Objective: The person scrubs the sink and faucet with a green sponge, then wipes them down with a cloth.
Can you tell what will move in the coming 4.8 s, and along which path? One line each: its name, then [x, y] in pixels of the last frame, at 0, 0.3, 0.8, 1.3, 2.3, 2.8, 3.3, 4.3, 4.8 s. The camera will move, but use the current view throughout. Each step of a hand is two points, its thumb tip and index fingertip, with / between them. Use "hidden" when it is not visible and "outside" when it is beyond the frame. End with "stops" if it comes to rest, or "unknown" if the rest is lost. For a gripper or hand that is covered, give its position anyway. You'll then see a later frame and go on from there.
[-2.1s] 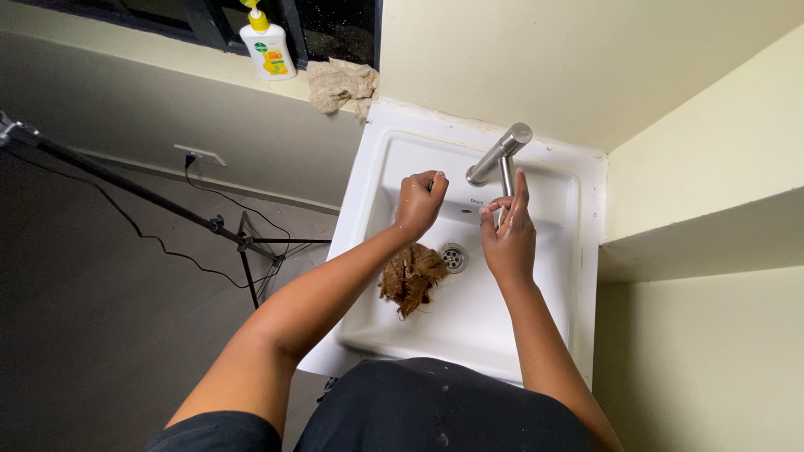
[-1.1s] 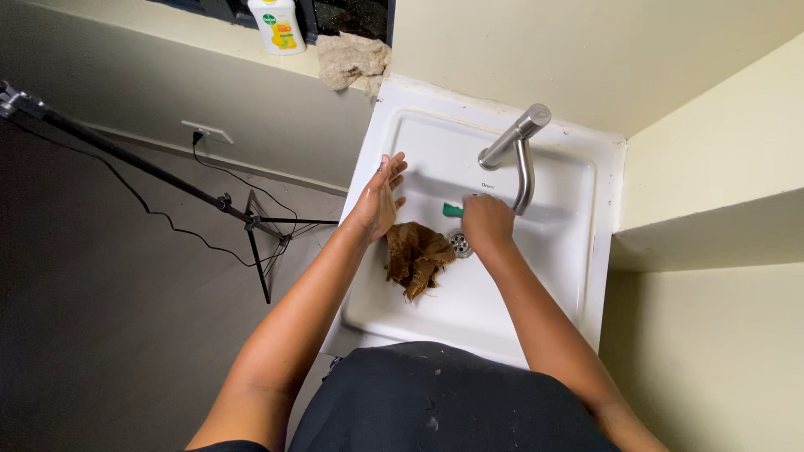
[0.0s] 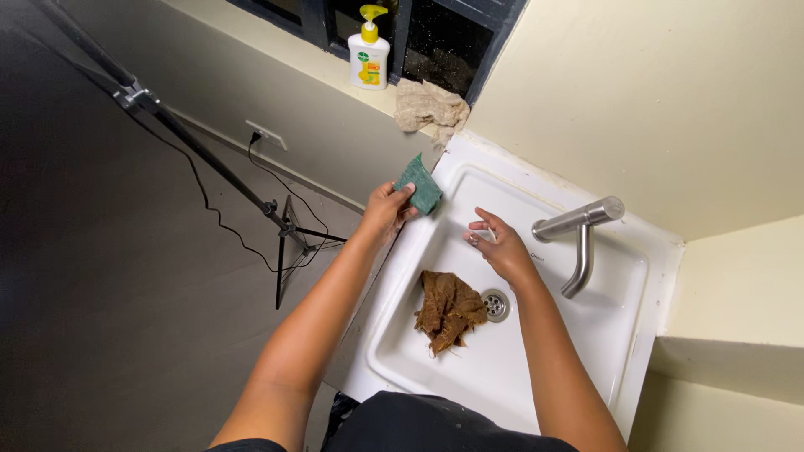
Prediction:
green scouring sponge: [420, 187] [411, 117] [434, 105] stops
brown cloth: [447, 310] [447, 310] [447, 310] [453, 327] [490, 298] [488, 300] [494, 312] [487, 281] [499, 297]
tan soap bar: hidden [478, 231] hidden hidden hidden hidden hidden [565, 302] hidden
left hand: [412, 187]/[415, 186] [403, 125]/[404, 122] [425, 134]/[408, 113] [444, 259]/[442, 244] [489, 273]/[522, 281] [476, 279]/[507, 287] [478, 270]/[505, 280] [434, 256]/[447, 252] [504, 309]/[508, 309]
right hand: [465, 235]/[478, 210] [456, 232]/[462, 213] [487, 277]/[485, 271] [478, 331]/[489, 320] [509, 270]/[526, 258] [533, 259]/[501, 260] [541, 287]/[500, 283] [548, 295]/[555, 278] [527, 273]/[493, 273]

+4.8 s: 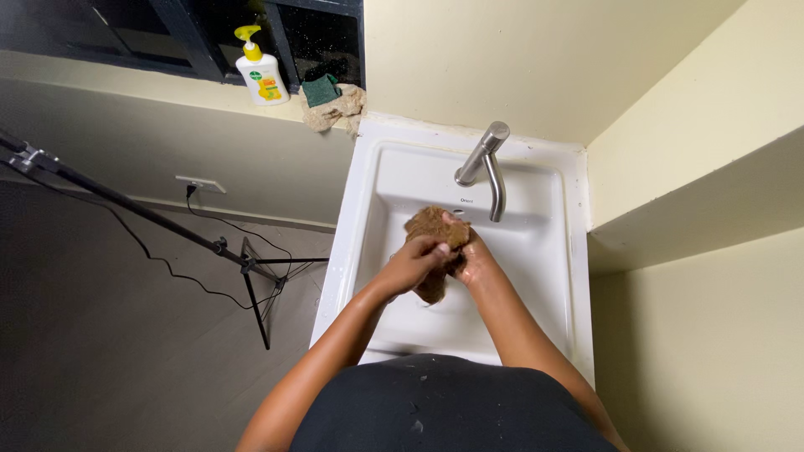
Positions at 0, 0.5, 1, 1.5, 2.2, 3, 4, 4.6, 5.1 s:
brown cloth: [435, 239] [422, 231] [422, 254] [415, 264] [427, 256] [405, 246] [408, 256] [422, 257] [418, 233]
left hand: [440, 246]/[447, 246] [371, 208]/[426, 206] [389, 207]/[436, 210] [391, 206]/[437, 205] [378, 217]/[437, 226] [353, 216]/[411, 216] [379, 214]/[407, 195] [385, 205]/[434, 206] [375, 195]/[427, 186]
right hand: [452, 209]/[426, 220] [394, 233]/[407, 211] [422, 194]/[417, 186] [417, 217]/[420, 195] [457, 193]/[438, 206] [476, 191]/[465, 197] [397, 236]/[387, 210] [430, 200]/[428, 181] [401, 228]/[399, 201]

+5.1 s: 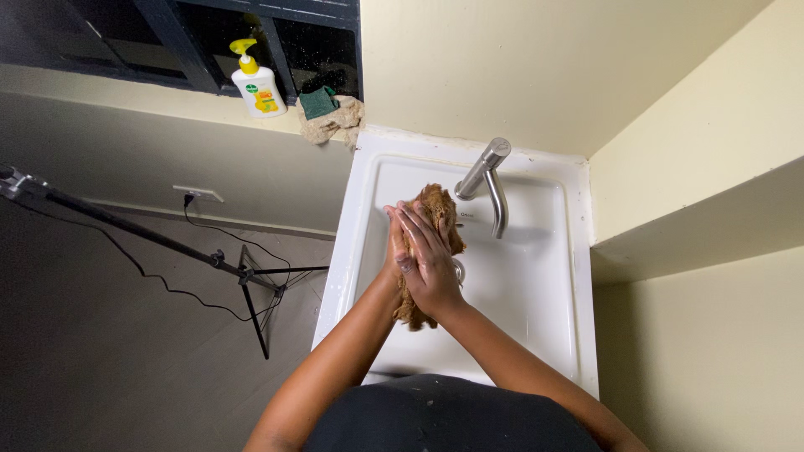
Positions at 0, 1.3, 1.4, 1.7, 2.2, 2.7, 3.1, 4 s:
brown cloth: [425, 251] [442, 255] [443, 276] [434, 278] [433, 263] [428, 279] [427, 272] [439, 288]
left hand: [380, 211]/[433, 200] [410, 211]/[464, 216] [410, 213]/[464, 215] [401, 225]/[455, 232] [400, 215]/[442, 220] [410, 222]/[446, 231] [434, 252]/[439, 253] [437, 242]/[453, 254]
right hand: [406, 246]/[405, 217] [468, 230]/[475, 205] [439, 241]/[440, 219] [449, 231]/[440, 225] [424, 244]/[419, 228] [435, 228]/[426, 224] [452, 248]/[446, 253] [454, 243]/[441, 243]

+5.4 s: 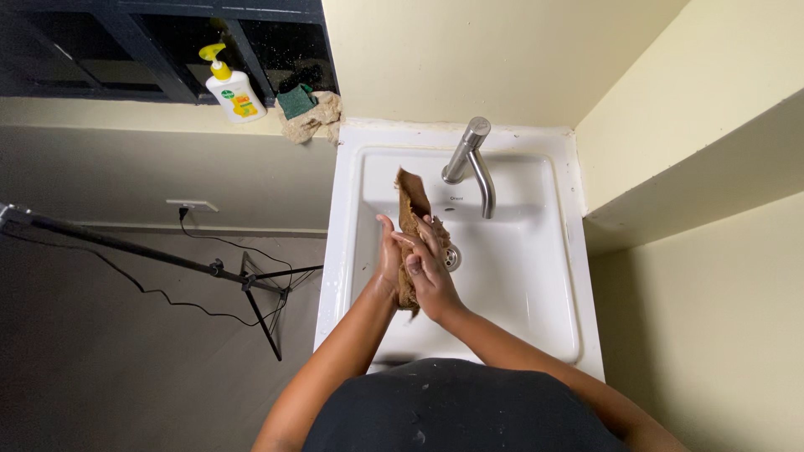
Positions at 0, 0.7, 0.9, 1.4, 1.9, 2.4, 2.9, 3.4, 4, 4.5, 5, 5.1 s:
brown cloth: [412, 239] [440, 276] [412, 271] [455, 269] [455, 286] [455, 286] [457, 289] [465, 271] [455, 259] [463, 261] [446, 257] [427, 274]
left hand: [380, 215]/[437, 216] [421, 228]/[452, 234] [404, 211]/[434, 225] [457, 225]/[461, 232] [514, 126]/[498, 129] [492, 137]/[492, 142] [489, 139]/[491, 142] [502, 127]/[494, 129] [429, 221]/[447, 238] [423, 243]/[434, 250] [439, 243]/[406, 249] [424, 232]/[447, 251]
right hand: [412, 251]/[406, 233] [440, 225]/[436, 219] [410, 254]/[414, 245] [471, 236]/[448, 240] [516, 217]/[487, 214] [489, 215]/[485, 223] [453, 237]/[453, 253] [465, 256]/[473, 246] [419, 282]/[427, 277] [426, 257]/[434, 261] [460, 234]/[458, 236] [431, 247]/[433, 250]

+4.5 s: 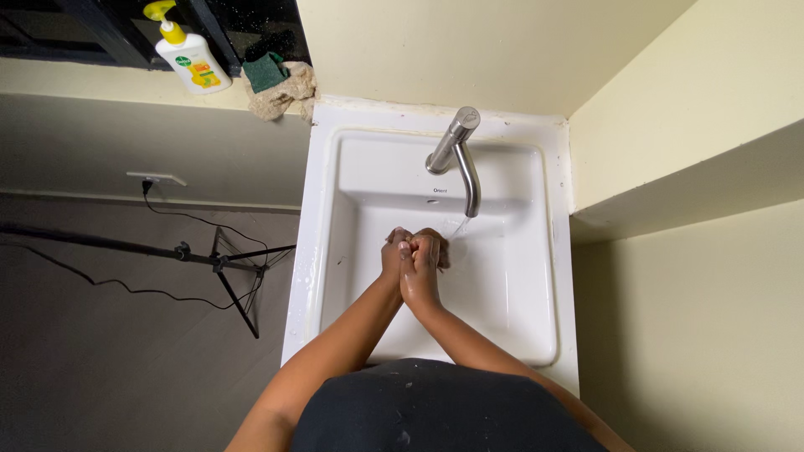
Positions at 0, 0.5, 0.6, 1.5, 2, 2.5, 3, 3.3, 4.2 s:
brown cloth: [440, 252] [423, 246] [402, 265] [399, 258] [393, 287] [408, 283] [442, 252] [454, 254] [416, 244]
tan soap bar: hidden hidden hidden hidden hidden [501, 214] [511, 161] [511, 161] [501, 173]
left hand: [400, 229]/[411, 237] [416, 230]/[382, 234] [401, 219]/[425, 239] [369, 205]/[429, 211] [381, 213]/[432, 224] [412, 220]/[422, 242] [443, 226]/[446, 231] [442, 245]/[438, 237] [408, 218]/[397, 222]
right hand: [402, 246]/[410, 249] [439, 220]/[437, 223] [407, 234]/[410, 238] [367, 243]/[391, 250] [397, 227]/[410, 235] [507, 182]/[503, 197] [466, 224]/[462, 199] [441, 250]/[447, 219] [509, 181]/[507, 170]

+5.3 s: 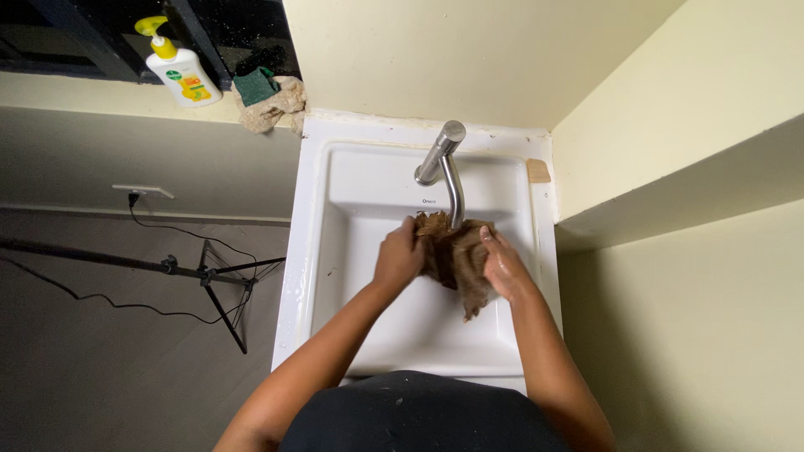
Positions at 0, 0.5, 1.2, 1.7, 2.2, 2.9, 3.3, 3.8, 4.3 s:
brown cloth: [455, 257] [491, 187] [362, 180] [381, 165] [421, 206] [391, 223] [402, 265] [401, 296] [381, 311]
left hand: [416, 240]/[414, 237] [384, 219]/[364, 184] [337, 205]/[308, 146] [338, 207]/[313, 152] [335, 207]/[317, 145] [359, 189]/[383, 159] [361, 209]/[375, 174] [334, 251]/[295, 208] [334, 237]/[290, 216]
right hand: [483, 228]/[471, 228] [469, 185]/[487, 180] [359, 195]/[358, 166] [376, 156]/[387, 127] [426, 222]/[415, 197] [421, 227]/[430, 223] [412, 268]/[422, 261] [407, 308]/[388, 279] [399, 332]/[374, 305]

